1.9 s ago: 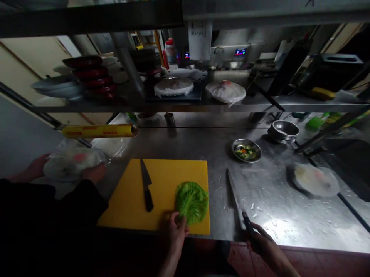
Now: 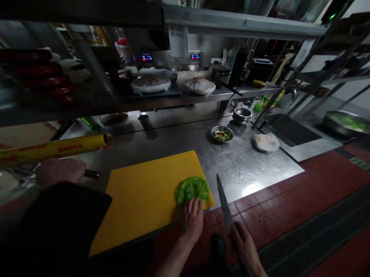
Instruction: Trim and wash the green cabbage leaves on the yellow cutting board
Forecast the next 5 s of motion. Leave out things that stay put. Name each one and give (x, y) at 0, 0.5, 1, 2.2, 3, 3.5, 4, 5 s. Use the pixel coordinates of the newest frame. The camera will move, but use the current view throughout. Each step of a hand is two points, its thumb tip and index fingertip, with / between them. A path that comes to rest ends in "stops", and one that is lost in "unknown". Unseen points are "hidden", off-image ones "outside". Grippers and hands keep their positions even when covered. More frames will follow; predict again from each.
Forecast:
long kitchen knife: (228, 215) (243, 192) (253, 199) (212, 187) (212, 205) (213, 210) (214, 214) (215, 216)
right hand: (231, 226)/(230, 229) (227, 199)/(225, 195) (262, 210)/(257, 211) (209, 195)/(212, 191) (220, 212)/(217, 214) (223, 225)/(216, 209) (225, 229)/(218, 214) (225, 229)/(220, 217)

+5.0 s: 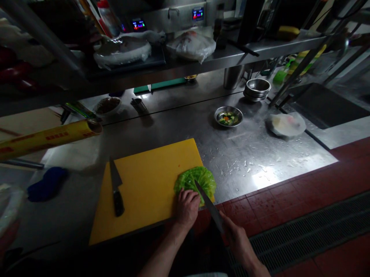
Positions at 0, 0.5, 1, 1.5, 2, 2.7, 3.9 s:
long kitchen knife: (214, 214) (214, 214) (215, 216) (223, 220) (211, 221) (207, 228) (207, 230)
left hand: (199, 199)/(202, 198) (198, 200)/(201, 198) (198, 200)/(202, 198) (199, 200)/(201, 197) (193, 206)/(196, 201) stops
right hand: (224, 230)/(220, 215) (225, 227)/(219, 215) (225, 227)/(219, 217) (233, 234)/(227, 225) (214, 247)/(212, 231) (209, 250)/(206, 233) (211, 261)/(210, 242)

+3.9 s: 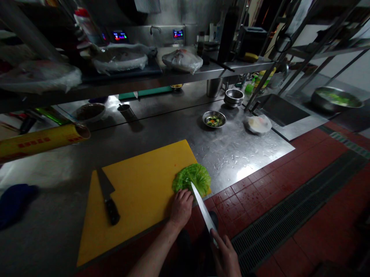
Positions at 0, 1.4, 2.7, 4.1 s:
long kitchen knife: (208, 220) (215, 207) (214, 211) (217, 196)
left hand: (190, 200)/(194, 197) (197, 189)/(198, 190) (198, 192)/(199, 191) (194, 191)/(193, 187)
right hand: (216, 246)/(212, 231) (224, 211)/(217, 205) (224, 216)/(217, 211) (223, 198)/(218, 196)

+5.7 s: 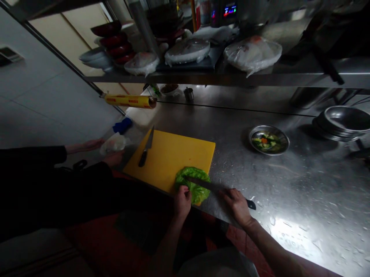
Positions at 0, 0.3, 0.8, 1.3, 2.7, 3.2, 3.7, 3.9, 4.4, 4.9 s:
long kitchen knife: (219, 190) (222, 201) (213, 211) (225, 222) hidden hidden hidden hidden hidden hidden
small cabbage stem piece: hidden hidden (184, 203) (176, 206) hidden outside hidden hidden hidden hidden
left hand: (188, 192)/(188, 189) (181, 199)/(182, 194) (181, 204)/(183, 200) (172, 205)/(171, 202) unknown
right hand: (229, 199)/(220, 192) (230, 207)/(223, 201) (219, 216)/(212, 211) (235, 218)/(228, 217) unknown

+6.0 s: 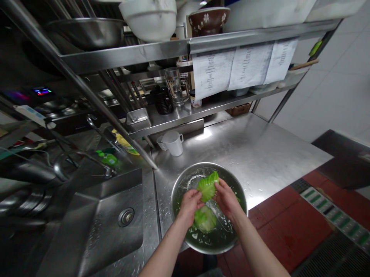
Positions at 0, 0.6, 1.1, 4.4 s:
small pale green cabbage leaf: (208, 187) (208, 187) (200, 180) hidden
left hand: (204, 192)/(202, 193) (204, 187)/(200, 187) (193, 171)/(191, 164) unknown
right hand: (215, 183)/(213, 178) (216, 181)/(214, 179) (222, 181)/(213, 183) outside

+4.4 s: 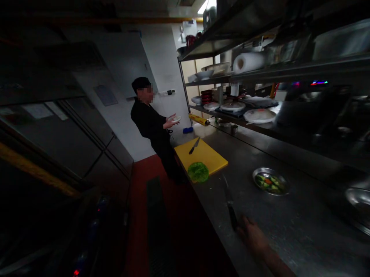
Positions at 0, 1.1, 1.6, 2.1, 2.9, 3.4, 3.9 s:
long kitchen knife: (230, 205) hidden hidden (182, 182) (178, 171) (179, 169) (181, 174)
small pale green cabbage leaf: hidden (179, 154) (197, 147) (193, 152) (188, 159) (188, 156) (187, 155)

